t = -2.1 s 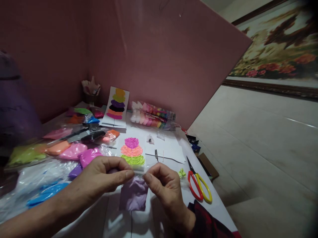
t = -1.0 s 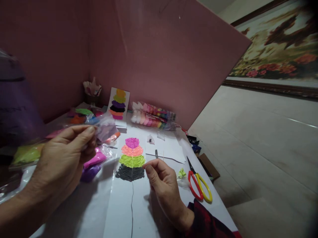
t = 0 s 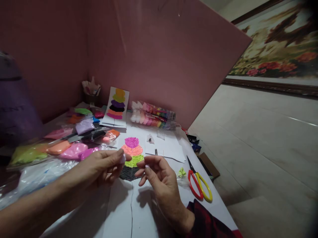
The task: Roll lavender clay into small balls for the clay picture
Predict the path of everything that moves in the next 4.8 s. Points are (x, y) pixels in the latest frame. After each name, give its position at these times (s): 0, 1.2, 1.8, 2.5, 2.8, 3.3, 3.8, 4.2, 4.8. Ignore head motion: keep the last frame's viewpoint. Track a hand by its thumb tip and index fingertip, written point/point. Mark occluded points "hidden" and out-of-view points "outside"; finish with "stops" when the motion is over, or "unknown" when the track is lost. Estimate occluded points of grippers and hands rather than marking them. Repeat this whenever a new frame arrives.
small lump of lavender clay: (123, 157) (131, 170) (132, 169) (133, 175) (134, 175) (135, 174) (134, 175) (133, 177) (132, 171)
left hand: (128, 153)/(127, 162) (138, 170)/(143, 165) (134, 160)/(136, 175) (138, 177)/(136, 176) (139, 180)/(137, 175) (140, 175)/(135, 174) (140, 176)/(135, 176) (138, 177)/(134, 178) (136, 168)/(131, 170)
right hand: (146, 166)/(146, 160) (149, 174)/(140, 164) (147, 174)/(139, 165) (137, 182)/(135, 170) (139, 180)/(136, 170) (138, 179)/(135, 172) (138, 179)/(134, 172) (137, 179)/(133, 178) (139, 178)/(136, 178)

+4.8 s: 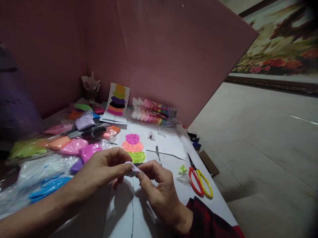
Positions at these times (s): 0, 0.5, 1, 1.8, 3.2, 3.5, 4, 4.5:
small lump of lavender clay: (133, 167) (132, 171) (131, 171) (130, 175) (137, 172) (136, 172) (134, 172) (133, 171)
left hand: (136, 164)/(131, 166) (138, 170)/(135, 171) (136, 171)/(131, 172) (137, 180)/(129, 174) (135, 171)/(129, 172) (141, 172)/(140, 174) (139, 174)/(138, 179) (138, 171)/(135, 178)
right hand: (140, 174)/(136, 174) (138, 174)/(134, 175) (136, 177)/(131, 176) (134, 182)/(129, 183) (136, 175)/(134, 182) (137, 179)/(131, 180) (139, 179)/(133, 174) (138, 180)/(133, 171)

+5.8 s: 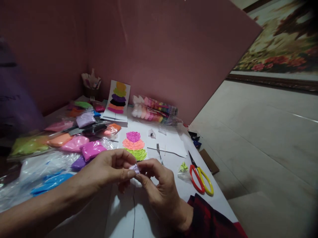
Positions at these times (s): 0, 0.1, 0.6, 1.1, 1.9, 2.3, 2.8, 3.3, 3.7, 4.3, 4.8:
small lump of lavender clay: (135, 169) (135, 169) (136, 164) (136, 167) (131, 154) (129, 151) (130, 152) (130, 153) (129, 154) (128, 155) (132, 149)
left hand: (139, 172)/(136, 167) (140, 172)/(136, 168) (138, 161)/(133, 161) (137, 164)/(138, 162) (135, 156)/(133, 161) (133, 156)/(138, 153) (134, 144)/(132, 161) (135, 147)/(136, 161) (134, 151)/(128, 159) (132, 145)/(133, 158) (139, 142)/(136, 160)
right hand: (139, 175)/(136, 169) (140, 175)/(137, 168) (139, 168)/(139, 167) (135, 174)/(132, 168) (143, 171)/(133, 161) (146, 169)/(134, 158) (147, 164)/(136, 155) (148, 165)/(142, 158) (156, 159)/(151, 153) (151, 160)/(145, 156) (152, 162)/(145, 157)

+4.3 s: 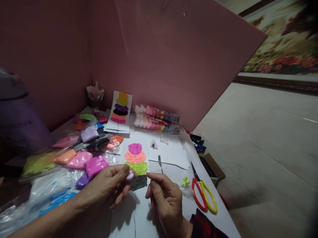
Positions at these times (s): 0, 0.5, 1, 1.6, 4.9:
small lump of lavender clay: (130, 175) (133, 172) (148, 186) (147, 180) hidden
left hand: (133, 165)/(135, 178) (140, 166)/(138, 182) (153, 183)/(153, 195) (147, 177)/(150, 175) unknown
right hand: (152, 182)/(146, 176) (153, 185)/(146, 178) (155, 182)/(155, 186) (151, 184)/(146, 186) (137, 220)/(133, 219)

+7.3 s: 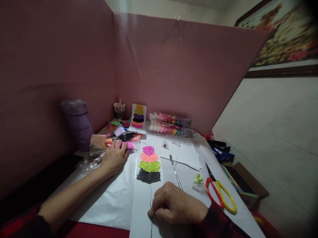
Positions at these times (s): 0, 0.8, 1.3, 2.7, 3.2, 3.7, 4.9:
bag of blue clay: hidden (120, 152) hidden (106, 141) stops
bag of magenta clay: (128, 145) (128, 141) (122, 145) hidden hidden (107, 151) (107, 151)
bag of dark purple clay: hidden hidden (126, 149) hidden (117, 145) stops
bag of light pink clay: (116, 143) (116, 140) hidden hidden hidden hidden (117, 129)
bag of tan clay: (98, 141) (105, 140) (108, 131) (102, 129) stops
left hand: (128, 150)/(128, 144) (122, 153)/(120, 143) (118, 143)/(120, 139) unknown
right hand: (161, 212)/(149, 219) (161, 210)/(149, 219) (160, 210)/(148, 219) (160, 210)/(149, 218) (159, 210)/(149, 217) (159, 210)/(150, 217) (153, 194)/(146, 189)

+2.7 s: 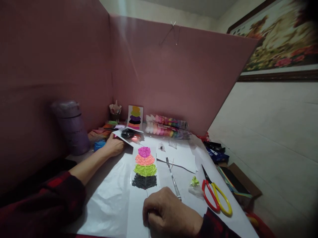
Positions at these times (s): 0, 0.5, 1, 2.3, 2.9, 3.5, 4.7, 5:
small lump of lavender clay: hidden hidden hidden hidden hidden (154, 188) (153, 184) (151, 174)
right hand: (155, 217)/(144, 227) (154, 217)/(144, 225) (154, 217)/(145, 224) (149, 200)/(141, 194) (160, 168)/(159, 176) (147, 190)/(147, 191) (152, 189)/(150, 179) (156, 183)/(153, 175)

